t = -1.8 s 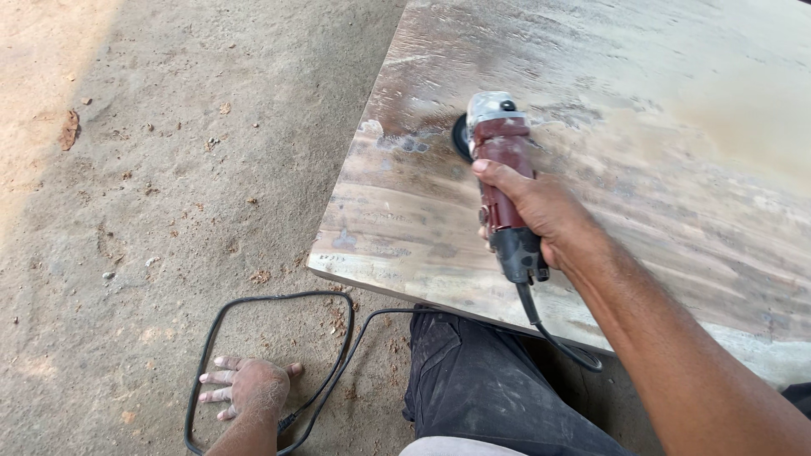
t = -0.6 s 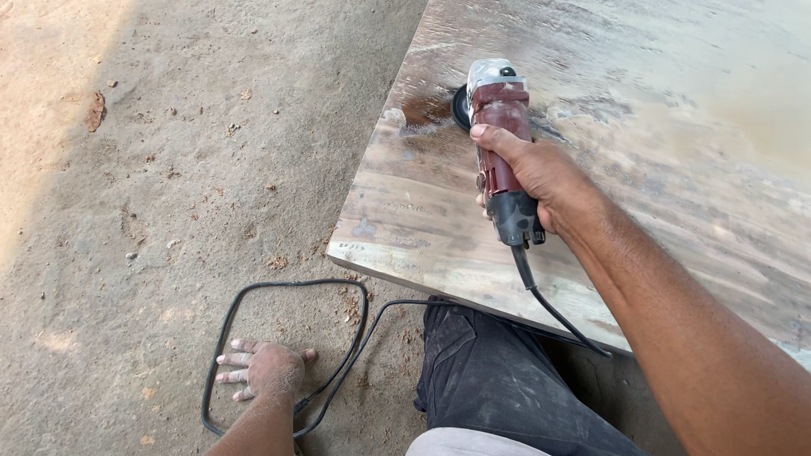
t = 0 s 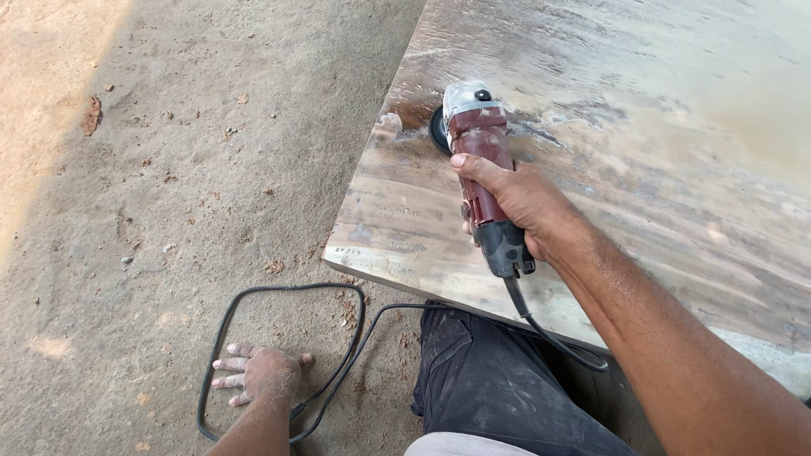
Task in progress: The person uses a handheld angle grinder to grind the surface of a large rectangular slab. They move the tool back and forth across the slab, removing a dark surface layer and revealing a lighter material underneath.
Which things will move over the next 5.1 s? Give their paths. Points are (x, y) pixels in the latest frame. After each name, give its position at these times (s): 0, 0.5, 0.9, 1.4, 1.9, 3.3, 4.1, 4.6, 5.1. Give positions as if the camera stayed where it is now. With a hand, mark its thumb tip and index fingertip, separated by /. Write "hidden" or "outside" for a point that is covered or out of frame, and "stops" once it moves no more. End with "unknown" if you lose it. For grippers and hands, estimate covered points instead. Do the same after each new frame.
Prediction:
maroon angle grinder: (483, 175) (502, 177) (605, 181) (530, 170) (602, 179) (561, 155) (487, 150) (479, 154) (589, 151)
right hand: (455, 167)/(465, 185) (476, 171)/(489, 177) (587, 155)/(585, 183) (504, 156)/(515, 179) (581, 158)/(584, 182) (540, 135)/(544, 161) (461, 138)/(472, 163) (454, 152)/(466, 168) (570, 124)/(572, 151)

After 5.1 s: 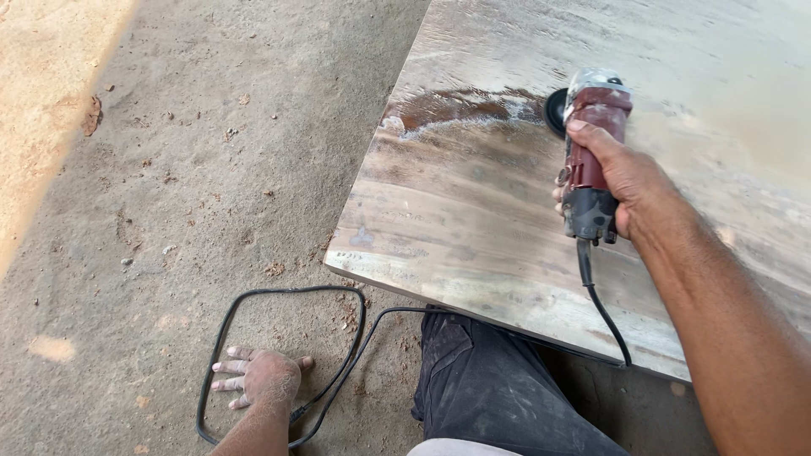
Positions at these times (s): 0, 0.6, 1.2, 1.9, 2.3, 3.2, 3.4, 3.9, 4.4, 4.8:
maroon angle grinder: (592, 155) (510, 145) (443, 160) (628, 157) (560, 148) (441, 154) (471, 144) (656, 153) (597, 143) (543, 141)
right hand: (573, 128)/(575, 155) (486, 128)/(493, 151) (418, 154)/(433, 174) (609, 129)/(606, 156) (538, 126)/(543, 153) (416, 147)/(432, 172) (446, 136)/(461, 149) (641, 124)/(642, 151) (578, 115)/(580, 143) (521, 119)/(529, 147)

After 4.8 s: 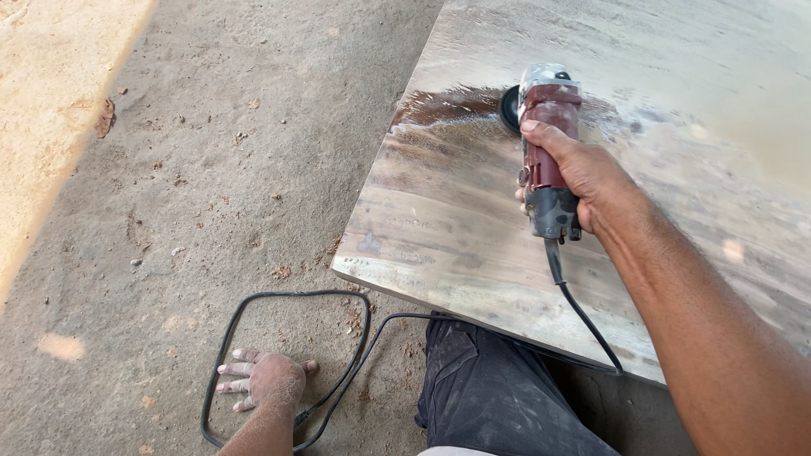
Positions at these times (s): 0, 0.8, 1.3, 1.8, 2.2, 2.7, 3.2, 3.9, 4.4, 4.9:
maroon angle grinder: (550, 149) (545, 146) (657, 172) (506, 155) (608, 152) (582, 161) (635, 181) (641, 171) (609, 152) (526, 156)
right hand: (529, 127)/(536, 155) (523, 133)/(533, 149) (642, 145)/(640, 169) (484, 147)/(495, 164) (586, 128)/(588, 155) (559, 151)/(568, 171) (617, 158)/(616, 184) (621, 144)/(622, 172) (591, 126)/(592, 154) (502, 147)/(510, 160)

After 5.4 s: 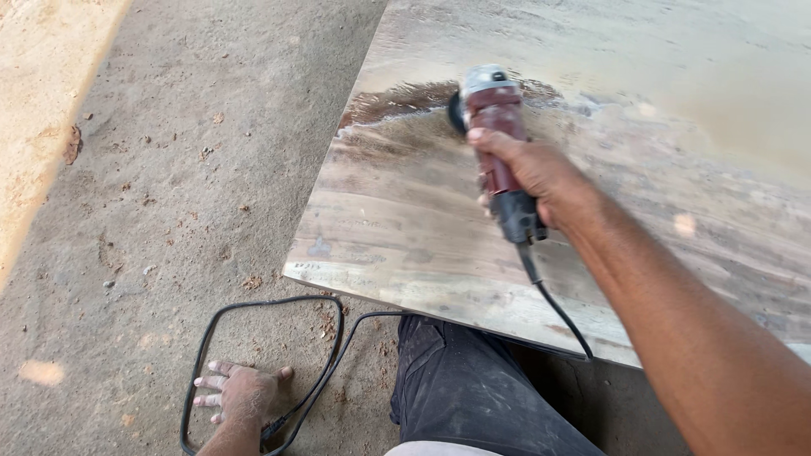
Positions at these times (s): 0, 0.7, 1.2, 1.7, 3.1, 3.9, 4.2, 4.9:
maroon angle grinder: (501, 151) (597, 138) (484, 136) (651, 147) (630, 139) (547, 121) (687, 130) (616, 126)
left hand: (300, 364)/(199, 360) (229, 245)/(253, 246) (252, 215)/(273, 235) stops
right hand: (476, 144)/(483, 159) (576, 115)/(577, 143) (457, 125)/(469, 152) (633, 119)/(629, 145) (612, 113)/(613, 141) (524, 110)/(532, 134) (662, 103)/(667, 126) (597, 101)/(600, 129)

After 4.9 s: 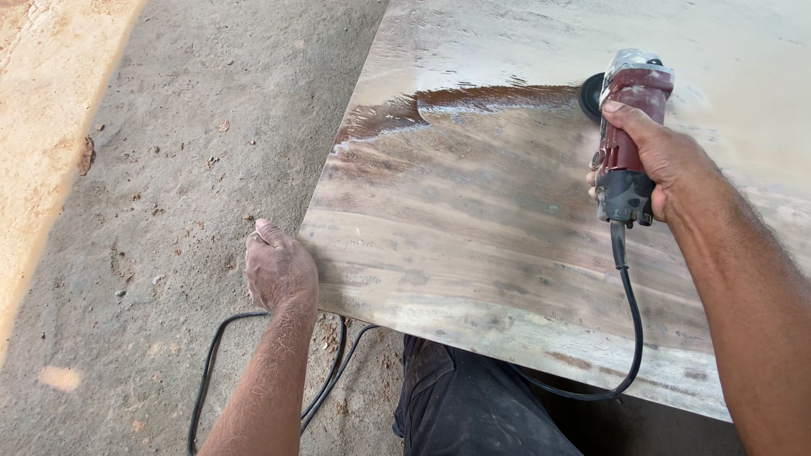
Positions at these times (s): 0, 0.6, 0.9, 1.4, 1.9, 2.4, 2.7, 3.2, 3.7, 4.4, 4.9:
maroon angle grinder: (630, 133) (464, 130) (591, 124) (688, 132) (582, 122) (527, 123) (714, 120) (657, 121) (491, 118) (644, 142) (731, 154)
right hand: (609, 108)/(613, 136) (443, 125)/(459, 146) (570, 109)/(578, 131) (672, 107)/(678, 130) (557, 104)/(565, 131) (503, 113)/(514, 133) (693, 94)/(702, 111) (636, 99)/(645, 124) (466, 111)/(483, 136) (622, 127)/(631, 150) (710, 129)/(721, 146)

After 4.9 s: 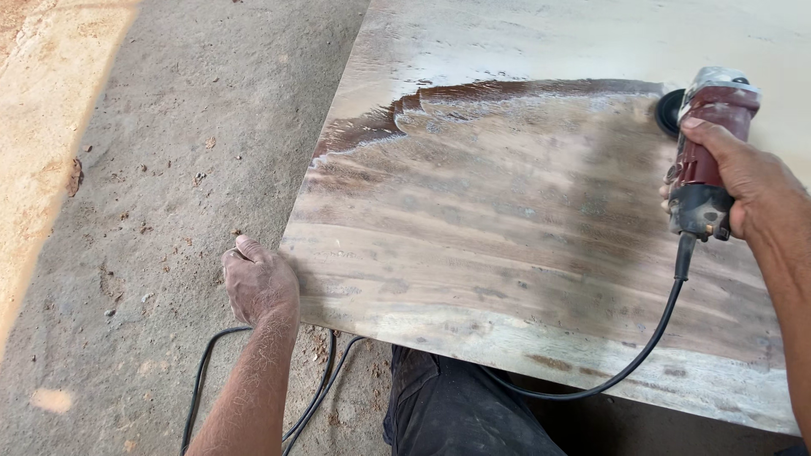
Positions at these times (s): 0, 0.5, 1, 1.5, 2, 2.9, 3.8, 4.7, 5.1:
maroon angle grinder: (708, 151) (590, 144) (755, 178) (631, 152) (487, 139) (696, 120) (452, 136) (679, 113) (568, 115)
black power cord: (361, 337) (361, 337) (361, 337) (361, 337) (361, 337) (361, 337) (361, 337) (361, 337) (591, 393)
left hand: (240, 240)/(254, 261) (238, 240)/(253, 259) (241, 239)/(254, 259) (242, 238)/(253, 258) (240, 239)/(253, 258) (240, 243)/(247, 260) (400, 414)/(386, 408) (491, 391)/(471, 374) (624, 427)/(586, 378)
right hand: (685, 127)/(699, 143) (569, 131)/(580, 151) (729, 149)/(733, 164) (610, 133)/(617, 161) (460, 134)/(476, 152) (677, 97)/(685, 113) (425, 131)/(444, 148) (658, 86)/(665, 112) (542, 99)/(551, 120)

